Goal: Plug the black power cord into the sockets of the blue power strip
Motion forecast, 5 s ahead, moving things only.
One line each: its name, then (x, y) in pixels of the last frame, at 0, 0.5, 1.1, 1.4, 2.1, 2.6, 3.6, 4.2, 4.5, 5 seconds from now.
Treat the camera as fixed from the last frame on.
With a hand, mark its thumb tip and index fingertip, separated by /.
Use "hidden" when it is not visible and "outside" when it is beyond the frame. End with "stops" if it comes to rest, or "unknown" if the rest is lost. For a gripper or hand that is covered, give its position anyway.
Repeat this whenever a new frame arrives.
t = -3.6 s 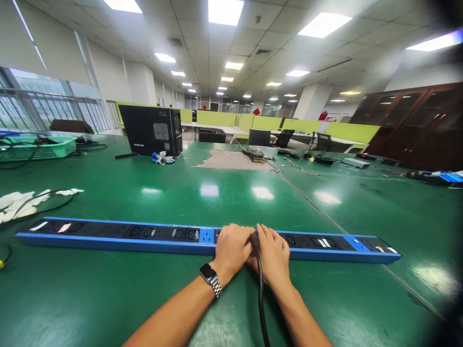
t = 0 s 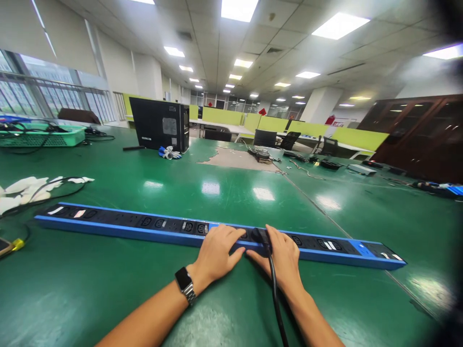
black power cord with plug: (267, 246) (267, 248) (268, 250) (267, 250) (267, 252) (256, 228) (177, 231) (166, 233) stops
left hand: (245, 250)/(248, 234) (263, 246)/(266, 227) (261, 248)/(267, 229) (260, 245)/(267, 229) (259, 242)/(268, 232) (255, 227)/(259, 217) (187, 224)/(186, 216) (175, 225)/(180, 218) (177, 225)/(181, 217) (179, 227)/(180, 218)
right hand: (252, 247)/(266, 226) (262, 250)/(264, 229) (261, 250)/(264, 229) (260, 249)/(264, 229) (260, 248)/(263, 229) (257, 247)/(263, 229) (250, 248)/(263, 229) stops

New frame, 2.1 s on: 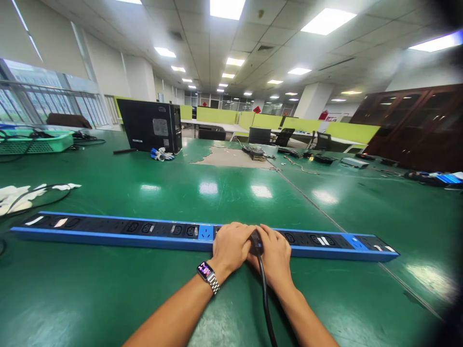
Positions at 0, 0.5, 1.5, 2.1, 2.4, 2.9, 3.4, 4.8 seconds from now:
black power cord with plug: (258, 251) (245, 228) (164, 235) (151, 238) (151, 237) (153, 237) (154, 236) (149, 236)
left hand: (250, 241)/(258, 230) (244, 226)/(249, 216) (173, 227)/(174, 218) (161, 229)/(167, 221) (162, 229)/(168, 220) (165, 230)/(167, 221) (165, 229)/(167, 220) (163, 228)/(164, 217)
right hand: (252, 247)/(255, 227) (249, 246)/(254, 228) (241, 247)/(255, 228) stops

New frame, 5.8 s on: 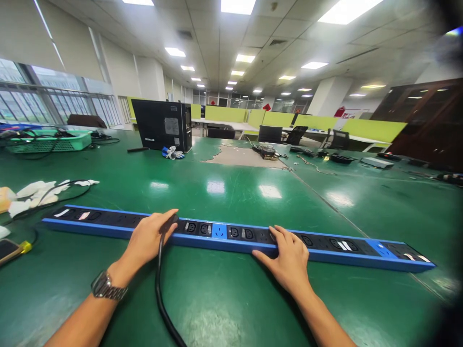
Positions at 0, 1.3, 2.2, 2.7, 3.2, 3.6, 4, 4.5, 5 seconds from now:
black power cord with plug: (163, 231) (169, 244) (170, 243) (172, 233) (183, 223) (232, 228) (222, 238) (222, 240) (222, 244)
left hand: (177, 224)/(178, 211) (191, 211)/(185, 225) (161, 212)/(161, 217) (164, 209)/(162, 219) stops
right hand: (255, 248)/(269, 229) (255, 248)/(267, 230) (158, 203)/(165, 214) (168, 237)/(174, 222) (171, 211)/(176, 222) (210, 215)/(213, 222) (213, 229)/(219, 229) (202, 209)/(208, 219) (202, 212)/(210, 223)

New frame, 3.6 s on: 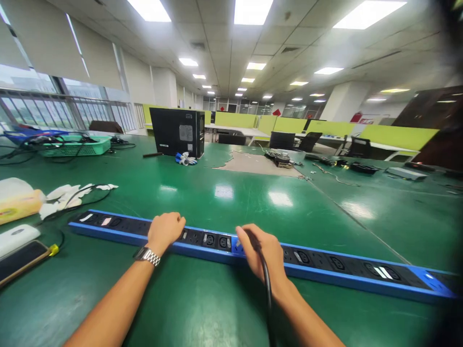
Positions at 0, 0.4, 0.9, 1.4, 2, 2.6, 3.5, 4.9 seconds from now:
black power cord with plug: (257, 246) (243, 254) (243, 256) (243, 260) (243, 252) stops
left hand: (182, 217)/(179, 228) (183, 218)/(179, 228) (184, 218)/(180, 228) (184, 217)/(180, 226) (229, 229)/(225, 234) (228, 229)/(223, 237) (228, 229)/(223, 237) (226, 225)/(221, 235)
right hand: (233, 230)/(234, 237) (234, 243)/(238, 243) (221, 221)/(226, 231) (221, 223)/(228, 235) (250, 249)/(242, 236) (234, 242)/(238, 242) stops

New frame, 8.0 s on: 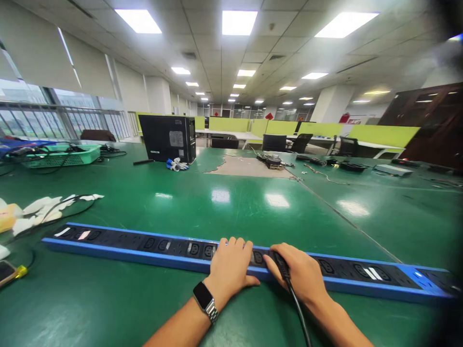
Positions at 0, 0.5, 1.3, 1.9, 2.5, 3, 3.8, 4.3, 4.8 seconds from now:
black power cord with plug: (284, 269) (283, 268) (273, 270) (134, 228) (172, 254) stops
left hand: (259, 284)/(250, 248) (263, 286)/(251, 247) (266, 287)/(266, 242) (152, 225)/(145, 208) (172, 252)/(180, 237) (197, 228)/(189, 243) (170, 246)/(178, 237) (185, 242)/(178, 246) (184, 241)/(176, 248)
right hand: (265, 257)/(268, 253) (268, 254)/(269, 252) (256, 263)/(258, 256) (246, 246)/(244, 250) (244, 247)/(243, 256) (244, 245)/(243, 255) (241, 244)/(241, 253) (240, 244)/(241, 254) (235, 247)/(237, 242)

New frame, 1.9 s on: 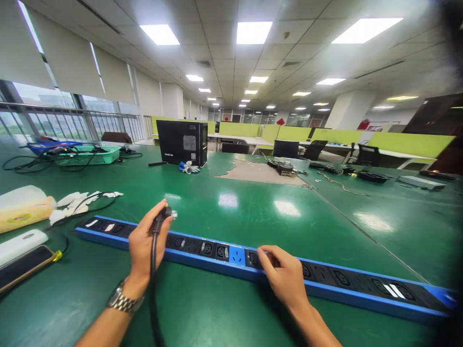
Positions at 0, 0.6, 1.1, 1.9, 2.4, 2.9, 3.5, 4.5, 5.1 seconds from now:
black power cord with plug: (158, 225) (187, 253) (186, 254) (189, 253) (188, 254) (186, 254) (187, 253) (187, 252) (185, 257)
left hand: (173, 223)/(168, 207) (188, 250)/(195, 237) (211, 230)/(202, 243) (186, 244)/(193, 237) (199, 242)/(193, 246) (198, 241)/(191, 247) (200, 245)/(193, 243) (199, 243)/(195, 245) (197, 242)/(192, 248)
right hand: (259, 251)/(256, 255) (258, 252)/(255, 261) (257, 250)/(255, 260) (254, 248)/(253, 258) (253, 249)/(253, 259) (248, 251)/(249, 247) (247, 250)/(251, 254) stops

